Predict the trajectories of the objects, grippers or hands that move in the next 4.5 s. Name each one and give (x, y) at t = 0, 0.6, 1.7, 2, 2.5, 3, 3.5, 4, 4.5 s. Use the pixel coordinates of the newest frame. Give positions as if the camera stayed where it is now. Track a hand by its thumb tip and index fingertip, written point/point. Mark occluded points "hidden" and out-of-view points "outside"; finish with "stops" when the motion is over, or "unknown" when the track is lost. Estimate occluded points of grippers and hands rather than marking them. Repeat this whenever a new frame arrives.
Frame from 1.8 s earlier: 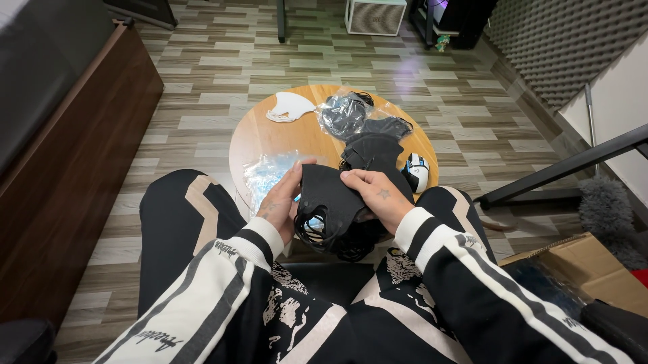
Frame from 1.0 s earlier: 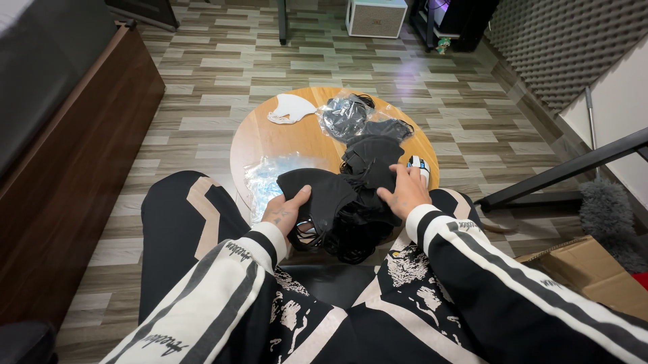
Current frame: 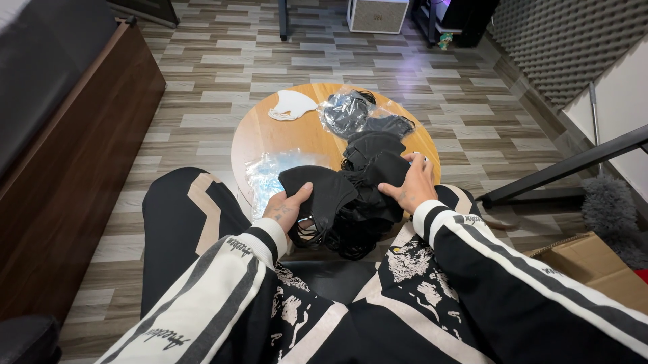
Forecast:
stack of black face masks: (317, 196) (317, 196) (325, 200) (330, 201) (337, 203) (336, 198) (319, 197) stops
black face mask: (383, 180) (386, 178) (338, 198) (336, 199) (337, 199) hidden hidden hidden hidden
left hand: (317, 181)/(307, 193) (316, 181)/(307, 193) (335, 178)/(335, 194) (334, 179)/(334, 194) (310, 164)/(321, 160) (339, 184)/(339, 190) (315, 182)/(308, 191) stops
right hand: (381, 184)/(405, 161) (384, 180)/(408, 159) (339, 174)/(347, 171) (341, 167)/(349, 163) (356, 173)/(349, 187) (347, 162)/(344, 175) (387, 192)/(399, 169) (385, 191)/(403, 163) (384, 193)/(405, 164)

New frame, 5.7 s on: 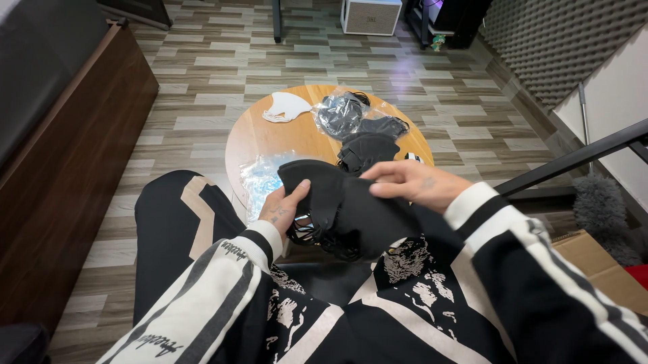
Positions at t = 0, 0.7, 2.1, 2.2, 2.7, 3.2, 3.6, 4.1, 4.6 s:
stack of black face masks: (313, 192) (317, 200) (331, 202) (329, 203) (325, 198) (309, 195) stops
black face mask: (373, 212) (334, 202) (332, 199) (330, 200) hidden hidden hidden hidden hidden
black face mask: hidden hidden hidden hidden hidden (369, 185) (369, 185) (371, 186) (389, 176)
left hand: (313, 178)/(307, 187) (331, 188)/(331, 198) (307, 168)/(318, 160) (305, 166)/(317, 161) (322, 188)/(321, 196) (305, 184)/(298, 193) (304, 185)/(297, 193) (306, 184)/(301, 194) (306, 180)/(301, 189)
right hand: (371, 190)/(359, 187) (332, 177)/(336, 172) (341, 168)/(336, 179) (340, 168)/(333, 180) (357, 156)/(352, 165) (375, 193)/(393, 170) (367, 195)/(393, 164) (382, 182)/(393, 172) (401, 152)/(402, 149)

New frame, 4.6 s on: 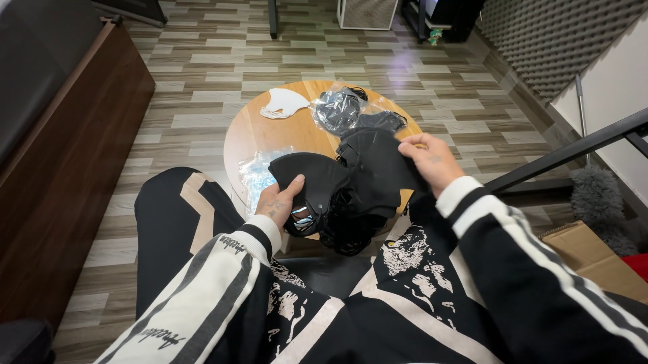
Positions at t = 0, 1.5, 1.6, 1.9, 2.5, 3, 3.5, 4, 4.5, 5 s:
stack of black face masks: (309, 186) (329, 196) (329, 194) (305, 187) (305, 187) (306, 184) (315, 192) (330, 196) (329, 192) (353, 195)
black face mask: (388, 170) (333, 190) (331, 189) hidden hidden hidden hidden hidden hidden hidden
black face mask: hidden hidden hidden (367, 188) (370, 182) (385, 169) (325, 190) (332, 192) hidden hidden
left hand: (306, 175)/(301, 184) (339, 188)/(333, 193) (337, 188)/(331, 194) (309, 180)/(298, 188) (307, 181)/(298, 189) (307, 179)/(299, 187) (326, 185)/(322, 197) (336, 163)/(333, 182) (327, 185)/(315, 184) (275, 186)/(259, 186)
right hand: (399, 146)/(401, 143) (344, 164)/(346, 164) (347, 161)/(346, 166) (376, 175)/(384, 168) (378, 179)/(394, 163) (401, 150)/(404, 143) (335, 169)/(341, 165) (336, 168)/(344, 162) (336, 177)/(339, 176) (359, 170)/(368, 172)

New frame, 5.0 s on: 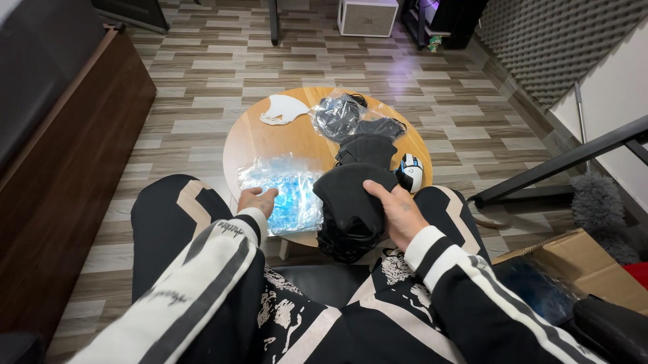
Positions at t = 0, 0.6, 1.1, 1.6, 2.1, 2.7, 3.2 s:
stack of black face masks: (352, 202) (362, 202) (369, 168) (374, 130) (369, 152) (373, 154) (364, 180)
clear plastic bag: (283, 196) (284, 195) (284, 173) (315, 183) (322, 188) (338, 184) (359, 182)
left hand: (275, 191)/(259, 192) (278, 195)/(266, 192) (292, 158)/(284, 155) (314, 164)/(304, 163) (335, 166)/(328, 160) (343, 172)/(337, 156) (351, 182)/(346, 163)
right hand: (358, 177)/(367, 179) (367, 177)/(372, 184) (372, 147)/(372, 150) (376, 116)/(378, 114) (360, 138)/(363, 136) (359, 146)/(364, 143) (367, 173)/(365, 176)

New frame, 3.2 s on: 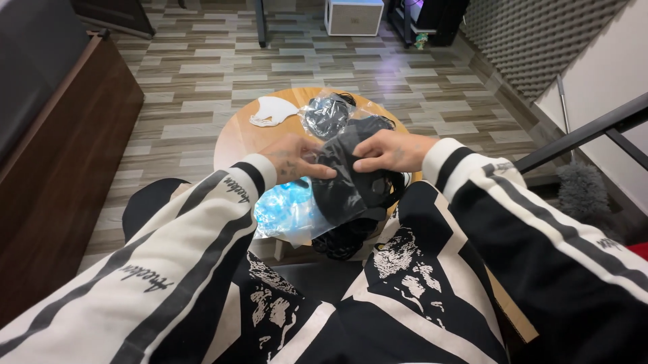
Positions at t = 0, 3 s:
left hand: (341, 179)/(336, 161) (284, 162)/(291, 161)
right hand: (357, 170)/(356, 173) (596, 268)/(583, 256)

